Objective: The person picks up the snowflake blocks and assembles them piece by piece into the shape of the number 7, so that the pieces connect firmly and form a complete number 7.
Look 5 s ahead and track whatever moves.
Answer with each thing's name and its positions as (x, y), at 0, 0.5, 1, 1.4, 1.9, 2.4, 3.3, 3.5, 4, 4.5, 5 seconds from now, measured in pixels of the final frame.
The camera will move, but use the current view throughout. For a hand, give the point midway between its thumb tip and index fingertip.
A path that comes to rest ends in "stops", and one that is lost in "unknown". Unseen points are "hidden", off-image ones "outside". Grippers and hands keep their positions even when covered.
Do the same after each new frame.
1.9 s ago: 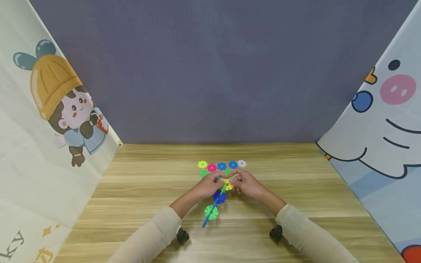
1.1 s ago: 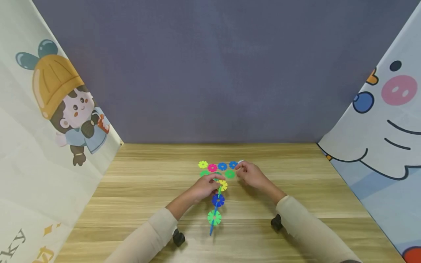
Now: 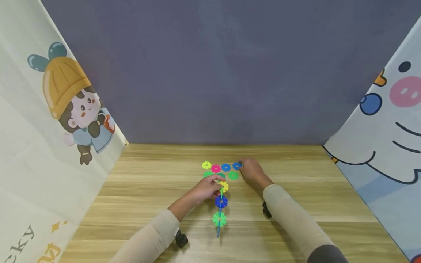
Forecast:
blue snowflake block: (237, 166) (237, 166) (237, 167) (236, 165) (236, 170) (233, 176) (231, 184) (230, 184) (228, 183) stops
right hand: (241, 166) (240, 166) (241, 168) (242, 168) (240, 167) (238, 178) (236, 187) (234, 187) (231, 187) stops

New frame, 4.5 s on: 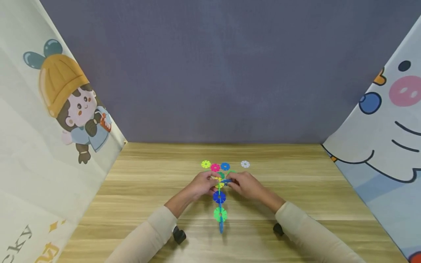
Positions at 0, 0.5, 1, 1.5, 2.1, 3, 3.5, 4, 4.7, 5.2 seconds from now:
white snowflake block: (245, 164) (245, 164) (245, 164) (245, 164) (245, 164) (246, 164) (246, 164) (248, 164) (245, 175) (236, 185)
left hand: (221, 181) (224, 181) (228, 182) (230, 182) (226, 183) stops
right hand: (228, 185) (229, 185) (230, 186) (231, 187) (236, 182) (249, 163) (248, 164) (252, 166) (247, 176) (239, 186)

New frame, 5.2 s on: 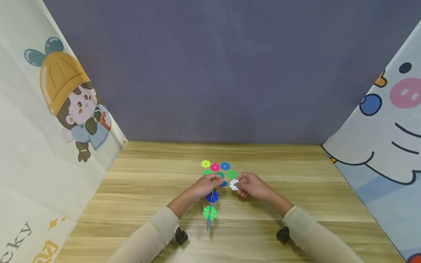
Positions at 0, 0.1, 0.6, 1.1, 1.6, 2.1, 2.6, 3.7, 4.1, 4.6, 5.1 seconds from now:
white snowflake block: (235, 185) (234, 184) (231, 184) (229, 183) stops
right hand: (238, 186) (237, 185) (234, 186) (232, 185) (232, 184) (230, 184) (229, 183) (236, 175) stops

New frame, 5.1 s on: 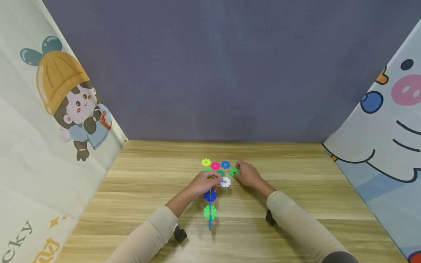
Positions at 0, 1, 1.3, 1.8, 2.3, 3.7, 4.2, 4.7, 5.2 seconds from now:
green snowflake block: (234, 172) (234, 178) (233, 179) (231, 179) stops
right hand: (237, 173) (236, 180) (236, 182) (234, 183) stops

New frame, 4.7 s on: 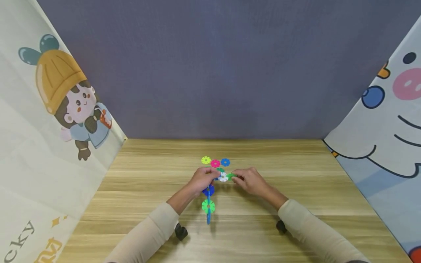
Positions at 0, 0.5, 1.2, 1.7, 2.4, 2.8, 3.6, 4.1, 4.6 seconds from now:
multicolored snowflake block chain: (209, 193) (208, 193) (207, 194) (207, 194) (210, 193) (207, 192) (200, 195) (199, 196) (200, 199)
white snowflake block: (223, 177) (222, 177) (222, 178) (223, 178) (226, 178) hidden hidden hidden (215, 187)
green snowflake block: (230, 176) (229, 176) (229, 176) (230, 177) (232, 175) (231, 175) (224, 180) stops
left hand: (222, 176) (222, 177) (221, 177) (223, 176) (229, 176) (232, 178) (224, 181) (223, 181) (222, 184)
right hand: (234, 181) (232, 180) (232, 180) (233, 181) (234, 179) (234, 180) (234, 175) (233, 163) (230, 162)

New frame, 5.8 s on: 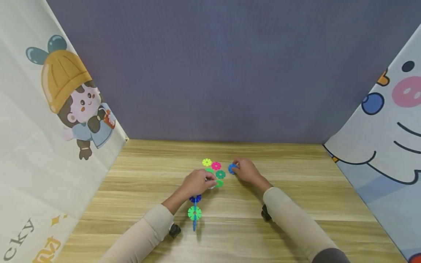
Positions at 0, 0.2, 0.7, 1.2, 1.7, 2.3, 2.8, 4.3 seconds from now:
blue snowflake block: (233, 169) (231, 170) (227, 179) (228, 181) (226, 182) (226, 181) (224, 182) (218, 185)
right hand: (234, 167) (234, 169) (229, 178) (230, 181) (228, 182) (228, 181) stops

